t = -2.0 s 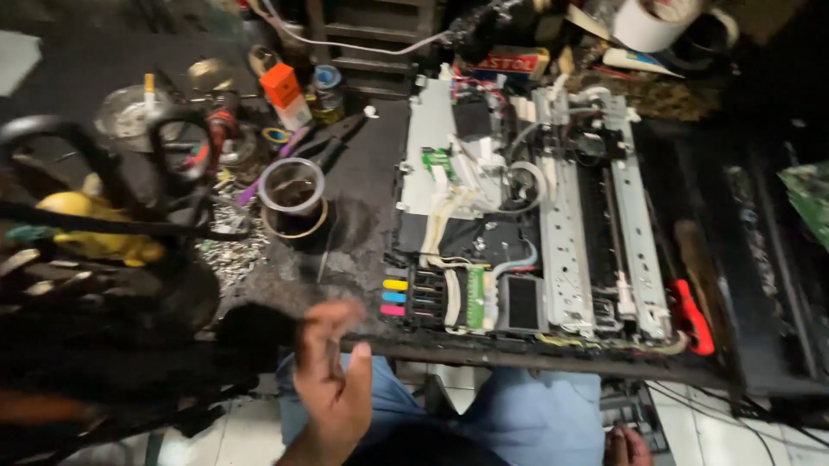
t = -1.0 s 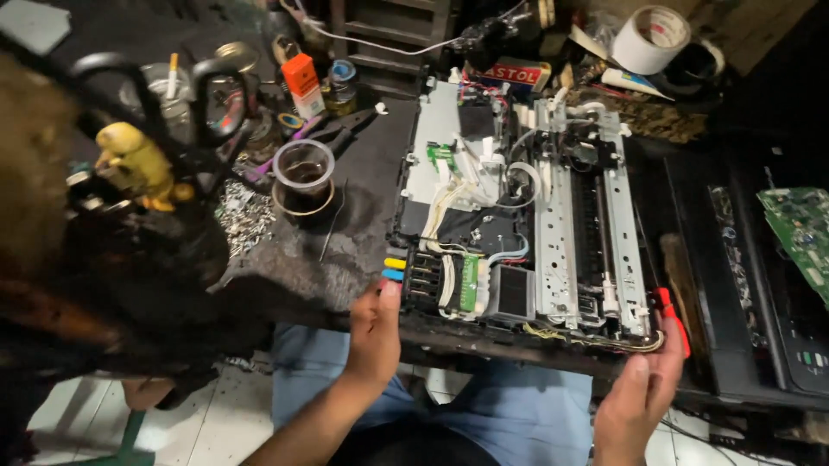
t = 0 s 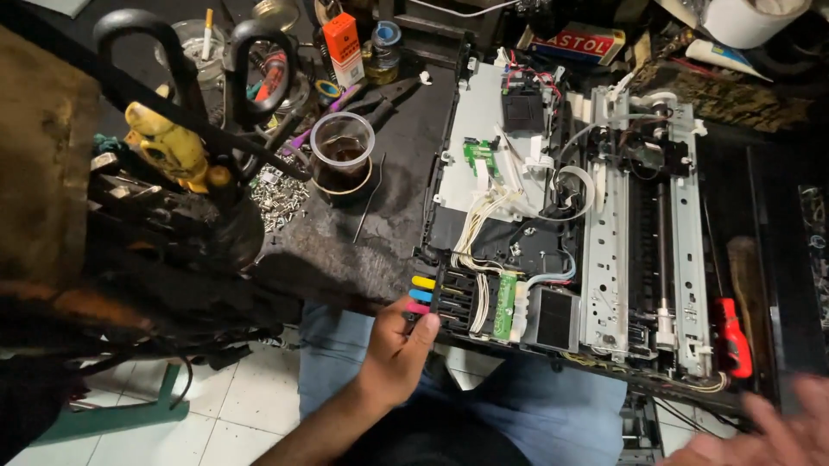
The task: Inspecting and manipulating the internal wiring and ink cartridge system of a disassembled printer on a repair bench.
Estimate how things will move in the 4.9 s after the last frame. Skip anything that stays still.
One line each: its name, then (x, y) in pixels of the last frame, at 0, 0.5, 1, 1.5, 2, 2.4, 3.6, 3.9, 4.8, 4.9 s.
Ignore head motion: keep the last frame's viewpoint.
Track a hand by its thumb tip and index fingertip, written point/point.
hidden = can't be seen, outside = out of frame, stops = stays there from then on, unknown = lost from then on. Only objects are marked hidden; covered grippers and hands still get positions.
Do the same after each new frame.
disassembled inkjet printer: (574, 225) (568, 222) (560, 212) (556, 208) (559, 210) (570, 216) stops
left hand: (436, 315)/(428, 337) (433, 313)/(432, 331) (427, 313)/(441, 318) (423, 313)/(439, 319) (425, 311)/(440, 317) (423, 319)/(395, 287) (448, 239)/(445, 228) (493, 228)/(447, 213) (473, 224)/(457, 229) (470, 223)/(460, 221)
right hand: (649, 457)/(705, 422) (493, 279)/(501, 273) (489, 271)/(497, 273) (492, 273)/(489, 282) (490, 274)/(483, 282) (484, 285)/(478, 273) (462, 315)/(484, 273) (485, 314)/(500, 282) (508, 240)/(496, 221) (507, 237)/(504, 210)

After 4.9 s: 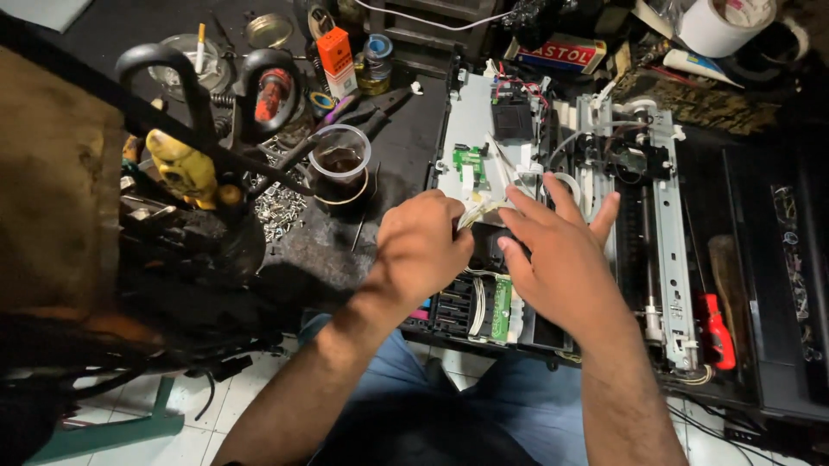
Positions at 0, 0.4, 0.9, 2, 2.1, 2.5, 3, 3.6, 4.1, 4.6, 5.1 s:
bundle of white wires: (474, 211) (481, 210) (481, 220) (482, 217) (483, 217) (491, 219) (493, 219) (471, 215) (475, 220) (483, 230) (450, 211)
left hand: (468, 230)/(457, 228) (470, 219)/(470, 211) (467, 212)/(462, 202) (467, 221)/(470, 210) (468, 221)/(469, 210) (479, 225)/(474, 215) (502, 233)/(479, 219) (460, 241)/(459, 186) (478, 249)/(467, 199) (477, 237)/(483, 223) (454, 222)/(418, 157)
right hand: (503, 243)/(500, 217) (489, 243)/(498, 224) (504, 232)/(500, 226) (514, 223)/(497, 195) (509, 223)/(494, 194) (504, 218)/(502, 207) (514, 215)/(513, 214) (501, 222)/(499, 219) (510, 217)/(511, 226) (511, 221)/(508, 222) (520, 226)/(517, 205)

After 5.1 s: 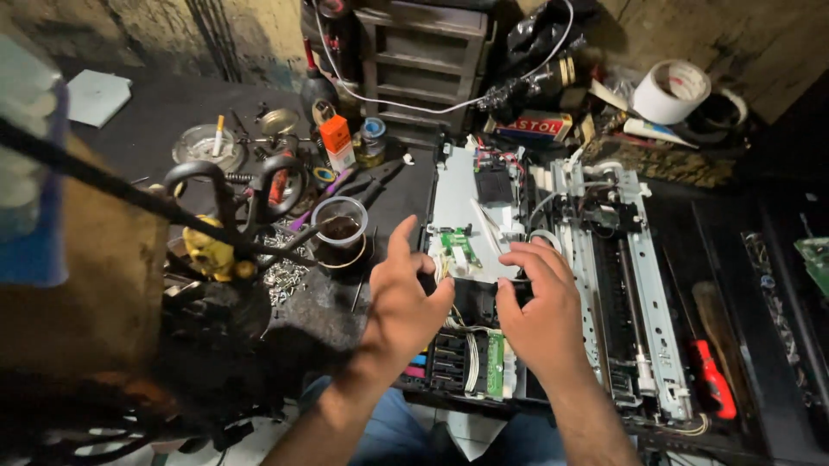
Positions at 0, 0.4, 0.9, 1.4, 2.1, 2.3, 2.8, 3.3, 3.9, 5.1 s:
metal tweezers: (486, 224) (486, 224) (486, 224) (486, 224) (486, 224) (486, 224) (486, 224) (486, 224) (475, 208) (500, 197)
left hand: (445, 280)/(410, 222) (439, 276)/(406, 220) (441, 278)/(415, 223) (395, 354)/(372, 314) outside/(372, 435) (361, 465)/(373, 433) (364, 447)/(374, 433) (361, 447)/(373, 430) (365, 465)/(370, 434) (366, 458)/(373, 433)
right hand: (505, 281)/(501, 262) (528, 294)/(522, 283) (457, 381)/(466, 333) (529, 428)/(535, 370) (697, 440)/(679, 412) (696, 429)/(695, 417) (698, 405)/(691, 406) (551, 289)/(546, 272) (482, 209)/(480, 195) (493, 161)/(485, 171)

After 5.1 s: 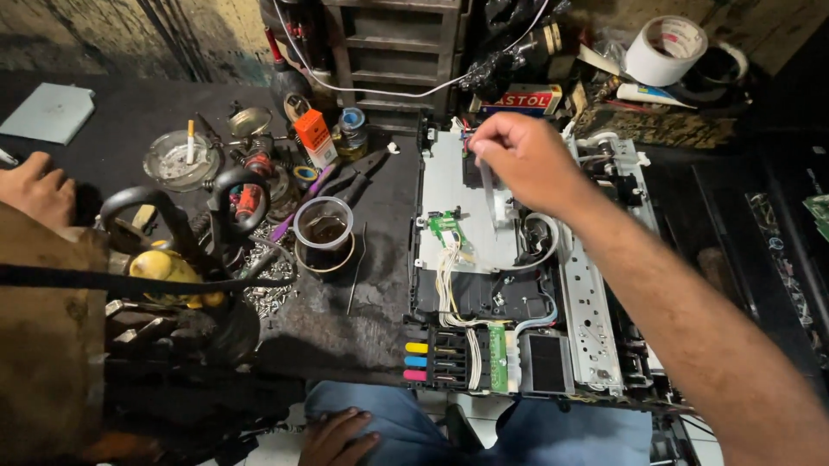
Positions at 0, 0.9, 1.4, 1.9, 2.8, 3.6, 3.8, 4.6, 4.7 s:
metal tweezers: (488, 185) hidden hidden (815, 391) (809, 451) (731, 436) (756, 392) (595, 325) (593, 326)
left hand: (376, 463)/(381, 435) (373, 465)/(386, 431) (395, 462)/(414, 428) (423, 435)/(441, 402) (381, 450)/(386, 424) (415, 357)/(402, 320) (420, 376)/(376, 330) (627, 413)/(578, 339) (615, 410)/(576, 338)

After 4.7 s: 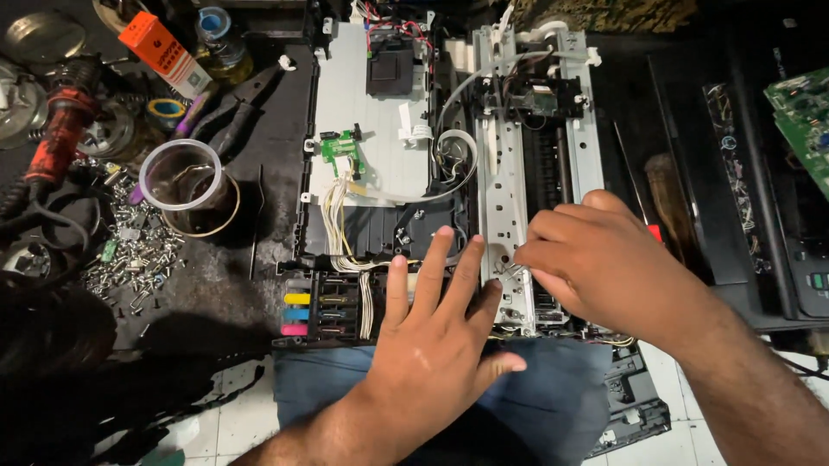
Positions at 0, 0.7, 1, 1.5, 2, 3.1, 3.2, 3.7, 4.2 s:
metal tweezers: (516, 267) (519, 263) (520, 267) (528, 262) (537, 264) (539, 272) (538, 270) (548, 266) (552, 273)
left hand: (526, 364)/(487, 289) (490, 333)/(488, 296) (492, 334)/(487, 272) (493, 329)/(495, 259) (495, 332)/(499, 264) (507, 256)/(504, 263) (506, 254)/(505, 262) (509, 254)/(511, 263) (502, 255)/(521, 268)
right hand: (541, 270)/(537, 276) (537, 262)/(530, 268) (536, 264)/(542, 272) (550, 260)/(537, 271) (550, 268)/(534, 275) (540, 271)/(544, 279) (547, 272)/(548, 278) (554, 274)/(557, 276) (563, 281)/(580, 286)

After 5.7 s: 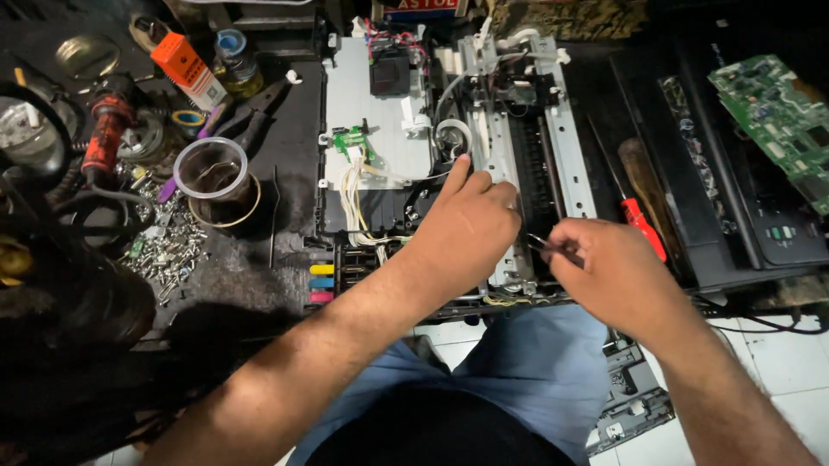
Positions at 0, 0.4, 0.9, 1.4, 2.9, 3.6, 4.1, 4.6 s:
metal tweezers: (549, 246) (540, 231) (532, 232) stops
left hand: (478, 225)/(492, 240) (468, 225)/(489, 228) (478, 224)/(495, 219) (489, 225)/(495, 213) (496, 206)/(495, 218) (499, 211)/(496, 218) (497, 212)/(496, 220) (503, 220)/(498, 219)
right hand: (551, 258)/(551, 268) (551, 233)/(538, 234) (546, 234)/(533, 234) (528, 247)/(535, 240) (522, 244)/(520, 234) stops

